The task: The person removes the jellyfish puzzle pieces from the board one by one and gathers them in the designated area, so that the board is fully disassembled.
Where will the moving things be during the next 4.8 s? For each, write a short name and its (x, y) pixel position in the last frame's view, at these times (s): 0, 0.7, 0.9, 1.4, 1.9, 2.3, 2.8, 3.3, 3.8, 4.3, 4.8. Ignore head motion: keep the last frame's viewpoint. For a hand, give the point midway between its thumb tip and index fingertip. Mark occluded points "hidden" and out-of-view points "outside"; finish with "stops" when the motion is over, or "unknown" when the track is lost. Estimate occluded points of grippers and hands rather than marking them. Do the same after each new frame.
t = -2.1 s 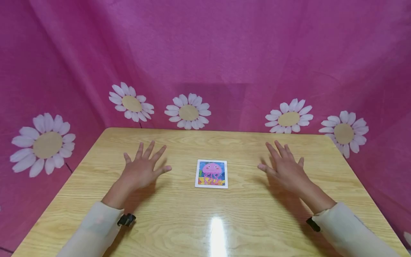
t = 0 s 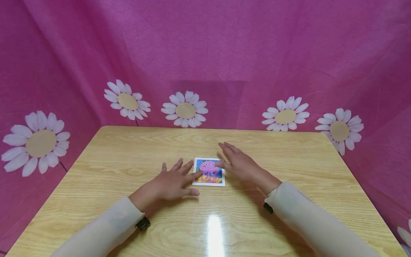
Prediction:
right hand: (220, 152) (210, 156) (207, 157) (201, 157) (202, 159) (201, 159) (202, 159) (202, 159) (203, 157) stops

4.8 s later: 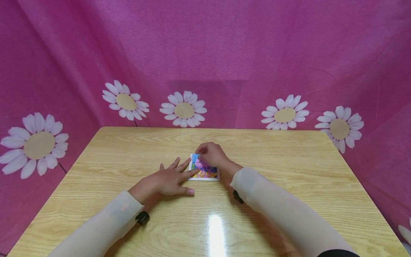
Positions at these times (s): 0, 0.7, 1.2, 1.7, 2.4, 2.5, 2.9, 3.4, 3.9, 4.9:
light blue corner puzzle piece with pink patch: (196, 158) (198, 157) (206, 155) (215, 156) (226, 157) stops
right hand: (201, 154) (203, 153) (211, 151) (219, 152) (230, 153) (230, 154) (231, 154) (230, 154) (230, 153) (215, 153)

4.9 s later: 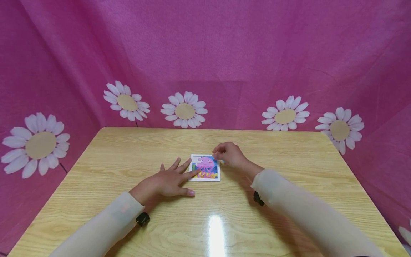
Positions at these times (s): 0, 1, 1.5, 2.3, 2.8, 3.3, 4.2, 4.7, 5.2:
pink jellyfish head puzzle piece: (205, 160) (204, 161) (203, 160) (204, 158) (203, 158) (204, 157) (222, 156) (232, 155) (237, 157)
right hand: (216, 154) (202, 159) (203, 160) (204, 157) (207, 156) (208, 154) (223, 152) (232, 151) (239, 153)

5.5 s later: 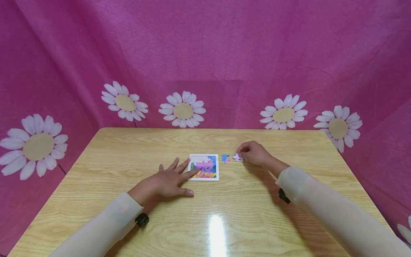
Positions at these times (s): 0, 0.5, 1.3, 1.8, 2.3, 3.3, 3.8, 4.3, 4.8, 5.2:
blue corner puzzle piece with pink edge: (212, 159) (212, 159) (212, 159) (212, 159) (212, 159) (212, 159) (212, 157) (211, 157) (217, 156) (226, 154)
right hand: (239, 153) (239, 154) (239, 152) (227, 150) (213, 157) (212, 161) (211, 157) (211, 156) (217, 154) (226, 152)

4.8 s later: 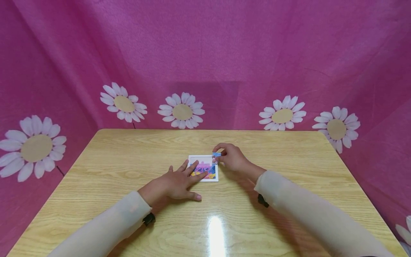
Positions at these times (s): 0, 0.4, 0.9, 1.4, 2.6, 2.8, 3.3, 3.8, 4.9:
blue corner puzzle piece with pink edge: (216, 157) (225, 155) (238, 155) (249, 158) stops
right hand: (217, 155) (225, 153) (238, 153) (248, 154) (249, 155) (249, 155) (245, 152) (231, 154) (202, 163)

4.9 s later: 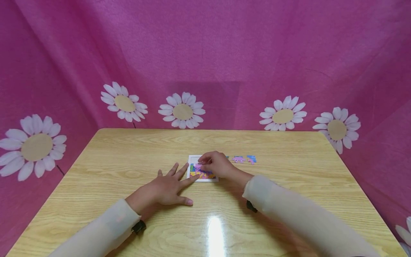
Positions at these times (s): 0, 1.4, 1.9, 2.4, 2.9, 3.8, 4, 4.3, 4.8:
green seaweed edge puzzle piece: (194, 168) (194, 168) (195, 166) (199, 164) (210, 164) (225, 169) stops
right hand: (202, 163) (199, 165) (200, 162) (205, 161) (215, 161) (229, 166) stops

